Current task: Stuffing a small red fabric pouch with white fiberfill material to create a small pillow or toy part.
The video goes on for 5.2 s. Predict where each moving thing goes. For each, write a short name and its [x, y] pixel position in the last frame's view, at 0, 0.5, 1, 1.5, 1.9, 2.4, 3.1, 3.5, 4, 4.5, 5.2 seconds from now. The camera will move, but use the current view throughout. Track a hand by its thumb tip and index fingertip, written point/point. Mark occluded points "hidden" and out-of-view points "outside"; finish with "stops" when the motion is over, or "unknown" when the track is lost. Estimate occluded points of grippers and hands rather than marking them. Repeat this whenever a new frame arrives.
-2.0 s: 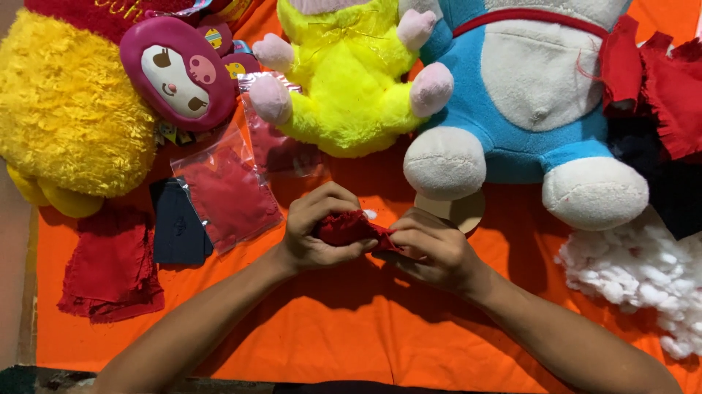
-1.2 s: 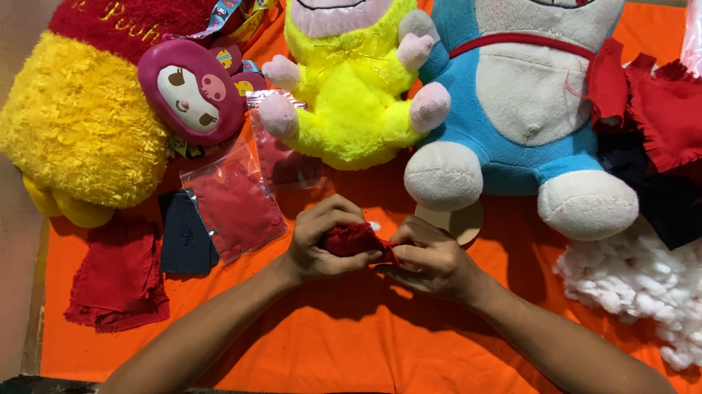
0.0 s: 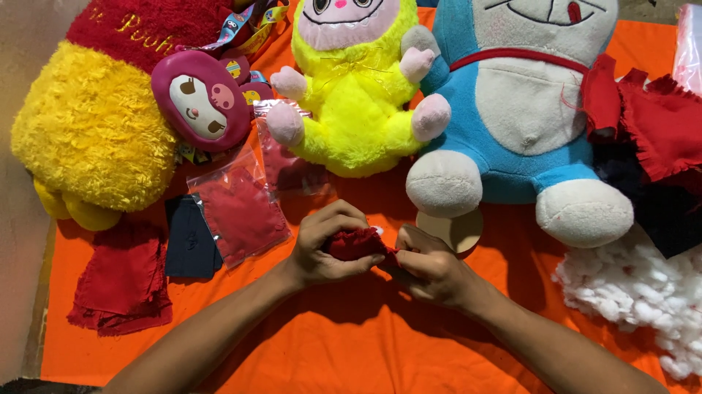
small red fabric pouch: [358, 244] [363, 266] [353, 240] [357, 242] [355, 242] [356, 243] [359, 250] [361, 243] [359, 239] [341, 216] [346, 221]
small white fiberfill tuft: [377, 230] [392, 247] [401, 250] hidden hidden hidden hidden hidden hidden hidden hidden
small white fiberfill tuft: hidden hidden [429, 261] [413, 264] hidden hidden hidden hidden hidden [411, 259] [394, 267]
left hand: [381, 253]/[367, 232] [381, 277]/[384, 249] [371, 246]/[363, 226] [376, 248]/[365, 230] [375, 250]/[366, 232] [378, 249]/[367, 231] [380, 255]/[370, 240] [379, 251]/[367, 237] [376, 246]/[363, 233] [338, 214]/[333, 201] [370, 234]/[353, 208]
right hand: [378, 261]/[401, 270] [392, 250]/[387, 237] [403, 256]/[407, 250] [389, 265]/[390, 254] [386, 255]/[388, 265] [391, 255]/[390, 253] [377, 268]/[394, 276] [375, 268]/[398, 268] [376, 269]/[390, 265] [375, 285]/[399, 229] [397, 261]/[395, 241]

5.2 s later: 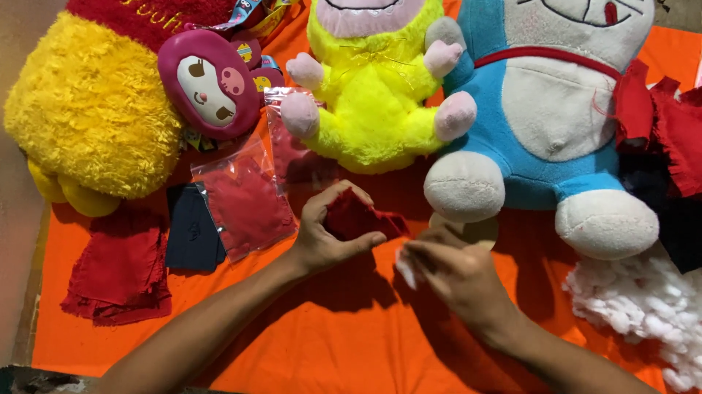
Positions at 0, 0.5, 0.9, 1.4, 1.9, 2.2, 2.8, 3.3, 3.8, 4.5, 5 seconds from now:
small red fabric pouch: [360, 220] [376, 242] [378, 243] [373, 239] [369, 231] [369, 233] [371, 241] stops
small white fiberfill tuft: [406, 269] [431, 276] [435, 269] [441, 261] [447, 252] [446, 256] [413, 251] [412, 240] hidden hidden hidden
left hand: [384, 235]/[368, 207] [399, 266]/[395, 234] [394, 266]/[393, 235] [394, 261]/[391, 231] [394, 249]/[383, 219] [393, 252]/[382, 220] [398, 261]/[385, 228] [397, 250]/[390, 232] [396, 251]/[383, 226] [395, 257]/[382, 228] [398, 261]/[384, 233]
right hand: [409, 263]/[408, 243] [417, 233]/[411, 228] [420, 241]/[405, 231] [438, 232]/[430, 224] [437, 248]/[448, 241] [437, 258]/[453, 253] [416, 256]/[424, 249] [408, 255]/[403, 244] [404, 257]/[413, 245] [402, 263]/[413, 248] [404, 262]/[407, 254]

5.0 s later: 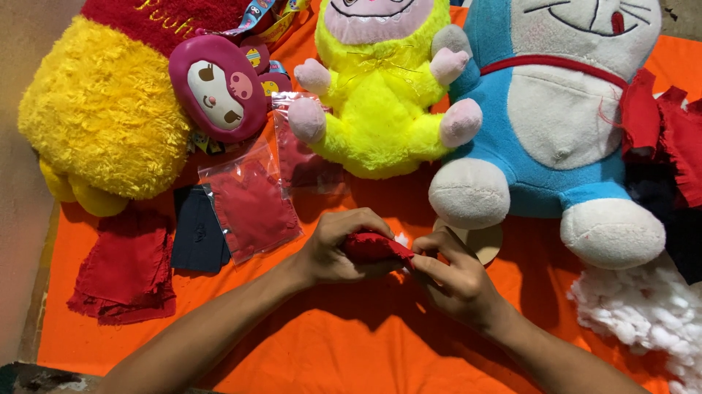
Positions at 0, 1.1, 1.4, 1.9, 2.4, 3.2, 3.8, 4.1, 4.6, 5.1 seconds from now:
small red fabric pouch: [377, 248] [381, 236] [380, 236] [381, 245] [364, 206] [384, 246] [379, 236] [376, 239] stops
wispy white fiberfill clump: [401, 240] [401, 240] [401, 240] [397, 242] [393, 244] [393, 225] [390, 209] [390, 213] [389, 217] [389, 220]
small white fiberfill tuft: hidden hidden hidden hidden hidden hidden [437, 253] [420, 243] hidden hidden
left hand: [404, 266]/[390, 239] [385, 254]/[383, 214] [386, 252]/[380, 216] [399, 259]/[390, 226] [371, 214]/[345, 198] [392, 264]/[402, 239] [398, 253]/[397, 223] [398, 260]/[399, 227] [396, 264]/[397, 232] [397, 266]/[399, 234]
right hand: [409, 267]/[412, 260] [414, 255]/[415, 263] [410, 259]/[421, 243] [404, 257]/[409, 259] [414, 260]/[391, 247] [416, 247]/[414, 235] [441, 262]/[436, 257] [420, 256]/[428, 245] [411, 269]/[411, 248] [404, 271]/[409, 255]

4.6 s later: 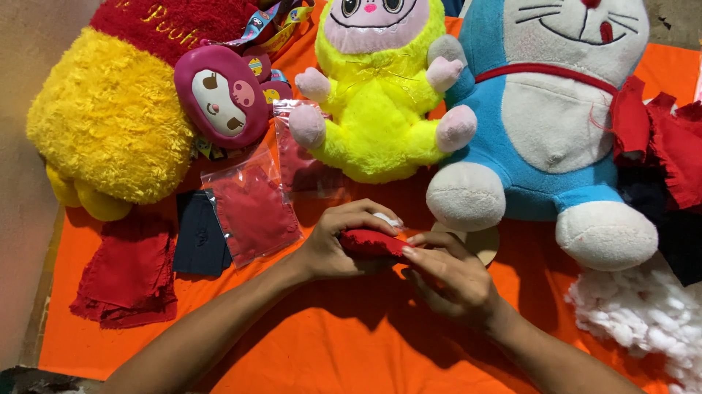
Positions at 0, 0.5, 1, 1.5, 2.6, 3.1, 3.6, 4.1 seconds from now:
small red fabric pouch: [375, 245] [377, 247] [376, 249] [375, 249] [376, 248] [381, 259] [385, 270] [384, 270]
wispy white fiberfill clump: [387, 220] [387, 223] [389, 226] [388, 226] [389, 224] [395, 238] [398, 248] [404, 255]
left hand: [395, 266]/[395, 235] [396, 268]/[397, 237] [397, 272]/[398, 241] [397, 274]/[397, 242] [398, 270]/[399, 237] [395, 283]/[405, 233] [394, 293]/[412, 230] [396, 294]/[417, 229]
right hand: [409, 272]/[408, 251] [402, 274]/[407, 258] [399, 275]/[407, 266] [409, 275]/[410, 265] [409, 268]/[410, 267] [412, 253]/[417, 230] [411, 254]/[412, 240] [408, 260]/[406, 248]

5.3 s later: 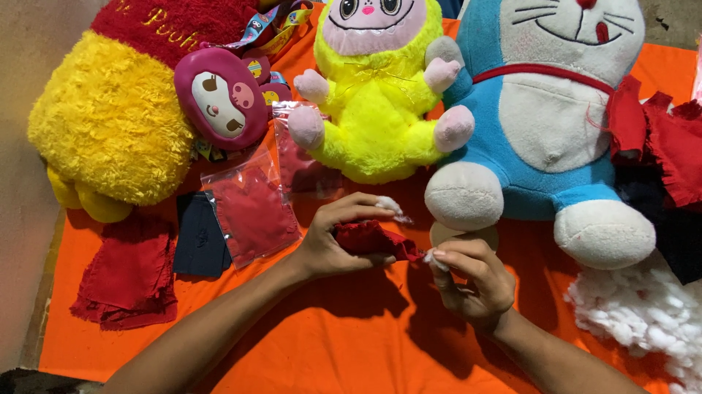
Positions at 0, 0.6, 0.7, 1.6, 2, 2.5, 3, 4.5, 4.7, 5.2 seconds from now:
small red fabric pouch: [374, 240] [372, 244] [372, 244] [374, 249] [376, 250] [378, 253] [379, 254] [375, 273] [375, 270] [370, 255]
wispy white fiberfill clump: [389, 206] [391, 210] [391, 210] [395, 216] [396, 227] [397, 231] [398, 232] [396, 255] [401, 264] [416, 260]
left hand: [394, 261]/[394, 215] [395, 266]/[395, 220] [396, 266]/[396, 219] [394, 270]/[397, 224] [395, 271]/[400, 236] [394, 272]/[399, 238] [395, 271]/[400, 240] [387, 290]/[396, 270] [393, 286]/[399, 268] [386, 269]/[392, 249]
right hand: [434, 261]/[437, 254] [415, 263]/[414, 253] [420, 269]/[411, 253] [400, 274]/[408, 263] [410, 268]/[408, 256] [400, 268]/[404, 249] [403, 270]/[404, 256] [401, 274]/[396, 254] [399, 272]/[406, 264] [418, 266]/[421, 257]

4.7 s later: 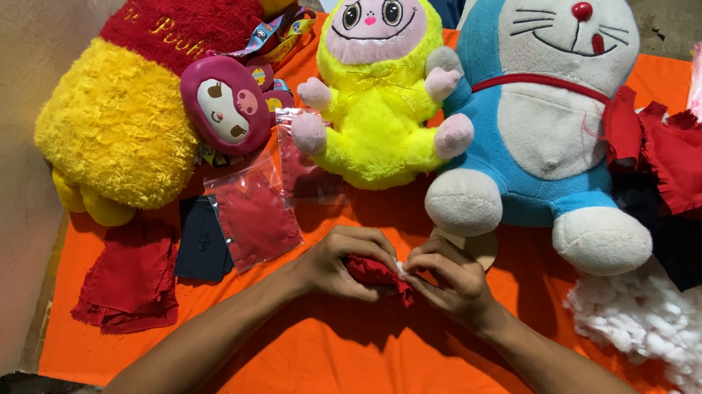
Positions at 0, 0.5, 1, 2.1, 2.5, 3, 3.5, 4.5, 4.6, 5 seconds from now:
small red fabric pouch: [376, 274] [371, 259] [371, 248] [370, 252] [369, 251] [370, 254] [371, 251] [374, 258] [374, 261] [381, 278]
wispy white fiberfill clump: [401, 268] [416, 265] [425, 277] hidden hidden hidden hidden hidden hidden hidden
left hand: [394, 290]/[400, 272] [387, 273]/[393, 253] [390, 259]/[389, 237] [392, 269]/[391, 242] [391, 264]/[391, 241] [395, 266]/[393, 245] [394, 264]/[392, 239] [391, 275]/[401, 232] [390, 279]/[402, 233] [394, 297]/[415, 254]
right hand: [400, 276]/[407, 268] [419, 271]/[422, 261] [425, 283]/[432, 276] [403, 278]/[403, 266] [395, 287]/[402, 256] [398, 281]/[399, 247] [401, 285]/[410, 250] [422, 260]/[427, 248] [407, 267]/[416, 241] [413, 265]/[418, 248]

